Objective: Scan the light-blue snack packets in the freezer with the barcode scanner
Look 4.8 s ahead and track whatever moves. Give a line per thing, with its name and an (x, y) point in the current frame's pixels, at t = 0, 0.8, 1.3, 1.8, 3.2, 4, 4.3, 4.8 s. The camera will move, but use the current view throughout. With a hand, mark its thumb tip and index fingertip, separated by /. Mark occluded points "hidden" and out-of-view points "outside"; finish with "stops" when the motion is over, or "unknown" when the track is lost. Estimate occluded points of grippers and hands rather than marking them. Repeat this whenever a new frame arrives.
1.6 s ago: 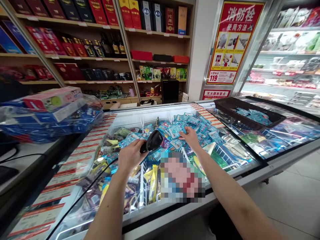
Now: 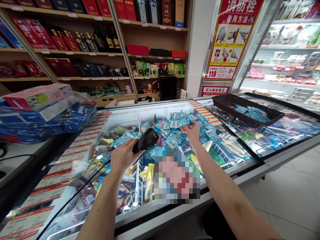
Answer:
black barcode scanner: (147, 140) (140, 139) (137, 138) (132, 137) (149, 141) (151, 140) stops
light-blue snack packet: hidden hidden hidden (157, 129) (163, 132) stops
left hand: (140, 149)/(140, 142) (136, 147)/(133, 141) (132, 148)/(129, 142) (128, 147)/(124, 142) (143, 150)/(142, 144) (145, 149)/(144, 142) stops
right hand: (185, 124)/(191, 120) (173, 134)/(179, 123) (179, 127)/(184, 121) (159, 133)/(158, 130) (170, 131)/(171, 131) stops

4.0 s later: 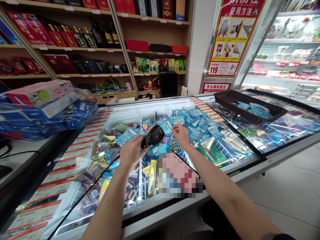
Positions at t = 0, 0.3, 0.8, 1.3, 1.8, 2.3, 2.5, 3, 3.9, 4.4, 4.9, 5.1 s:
black barcode scanner: (154, 136) (155, 135) (156, 135) (143, 132) (138, 132) (137, 132) (137, 132) (143, 134) (156, 141) stops
light-blue snack packet: (166, 127) (166, 128) (167, 128) (177, 123) (176, 127) (175, 125) (175, 125) hidden hidden hidden hidden hidden
light-blue snack packet: hidden hidden hidden hidden hidden hidden (154, 131) (160, 128) (170, 127) stops
left hand: (148, 145)/(147, 139) (149, 144)/(148, 137) (149, 144)/(149, 137) (139, 142)/(135, 136) (136, 141)/(131, 135) (135, 141)/(130, 135) (135, 141)/(131, 136) (140, 144)/(137, 137) (149, 149)/(149, 142) stops
right hand: (172, 128)/(173, 128) (171, 129)/(172, 128) (171, 129)/(172, 128) (184, 122)/(184, 120) (183, 126)/(183, 123) (160, 134)/(161, 134) (150, 137)/(155, 135) (162, 133)/(164, 126) (177, 127)/(177, 120) stops

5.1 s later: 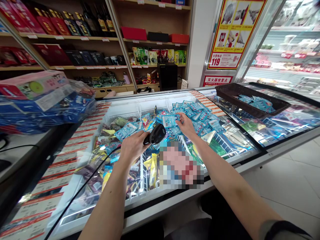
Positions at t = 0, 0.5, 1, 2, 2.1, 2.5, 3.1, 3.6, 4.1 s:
black barcode scanner: (156, 135) (151, 131) (146, 129) (141, 128) (142, 127) (143, 128) (154, 133) stops
light-blue snack packet: hidden hidden hidden (156, 133) (155, 133) (162, 125) (170, 123) (169, 123) (172, 121)
left hand: (149, 142)/(149, 135) (145, 139)/(145, 133) (142, 138)/(139, 132) (138, 137)/(134, 130) (138, 137)/(134, 130) (140, 137)/(136, 131) (148, 141)/(147, 135) stops
right hand: (177, 121)/(177, 114) (180, 120)/(179, 112) (174, 137)/(171, 124) (153, 140)/(161, 134) (152, 144)/(159, 135) (166, 128)/(168, 124) (177, 121)/(177, 116) stops

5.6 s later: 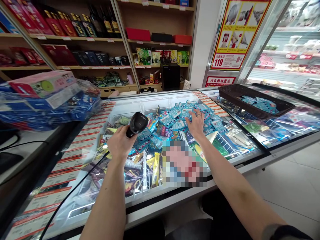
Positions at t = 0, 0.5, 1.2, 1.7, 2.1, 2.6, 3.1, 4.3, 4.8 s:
black barcode scanner: (138, 124) (127, 122) (137, 123) (145, 125) (155, 131) (158, 132) (158, 132) (151, 127) (144, 126)
light-blue snack packet: hidden (154, 132) (154, 132) (165, 122) (176, 119) (174, 120) (173, 121) (188, 109) (187, 110)
left hand: (137, 132)/(131, 128) (129, 131)/(122, 128) (136, 132)/(131, 128) (142, 134)/(138, 128) (150, 138)/(149, 133) (152, 139)/(151, 133) (152, 139)/(151, 133) (147, 135)/(144, 130) (142, 134)/(137, 129)
right hand: (187, 118)/(189, 112) (155, 138)/(151, 131) (165, 131)/(164, 126) (171, 126)/(172, 119) (183, 121)/(183, 116) (180, 121)/(180, 116) (180, 122)/(180, 116) (183, 120)/(188, 111) (176, 129)/(177, 120)

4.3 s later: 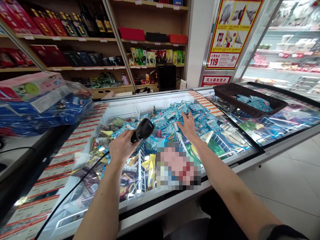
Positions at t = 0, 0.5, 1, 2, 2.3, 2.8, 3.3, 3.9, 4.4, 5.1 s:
black barcode scanner: (143, 130) (136, 129) (130, 128) (126, 127) (126, 127) (140, 130) (152, 132) (147, 130) (140, 129) (138, 129)
light-blue snack packet: (130, 144) (130, 144) (130, 144) (130, 144) (135, 140) (160, 124) (164, 123) (165, 122) (176, 114) (181, 112)
left hand: (140, 138)/(137, 133) (134, 137)/(130, 132) (129, 136)/(124, 131) (126, 136)/(121, 131) (125, 136)/(120, 132) (136, 138)/(133, 132) (145, 140)/(145, 134) (142, 139)/(140, 132) (138, 137)/(134, 132) (136, 137)/(132, 132)
right hand: (177, 121)/(182, 112) (170, 130)/(172, 121) (161, 129)/(161, 130) (140, 142)/(144, 137) (146, 139)/(149, 135) (167, 124)/(170, 123) (168, 124)/(170, 122) (170, 122)/(172, 119) (181, 117)/(184, 111) (167, 130)/(166, 124)

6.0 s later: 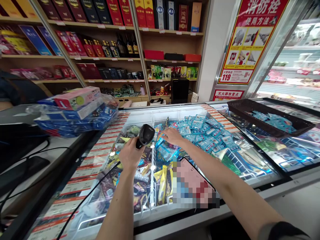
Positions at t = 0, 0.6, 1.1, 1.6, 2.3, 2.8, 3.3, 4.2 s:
black barcode scanner: (146, 135) (142, 136) (168, 141) (181, 139) (184, 136) (173, 140) (138, 143) (129, 142)
light-blue snack packet: hidden (156, 133) (187, 130) (191, 131) (191, 131) (193, 129) (182, 137) hidden
left hand: (144, 144)/(140, 139) (142, 143)/(137, 139) (162, 149)/(162, 142) (174, 146)/(175, 139) (178, 142)/(177, 136) (166, 146)/(166, 139) (134, 151)/(132, 144) (127, 150)/(123, 145)
right hand: (162, 136)/(162, 133) (160, 136)/(162, 129) (191, 132)/(190, 129) (196, 131)/(195, 127) (197, 131)/(195, 126) (200, 131)/(200, 125) (189, 134)/(185, 132) (145, 147)/(152, 139)

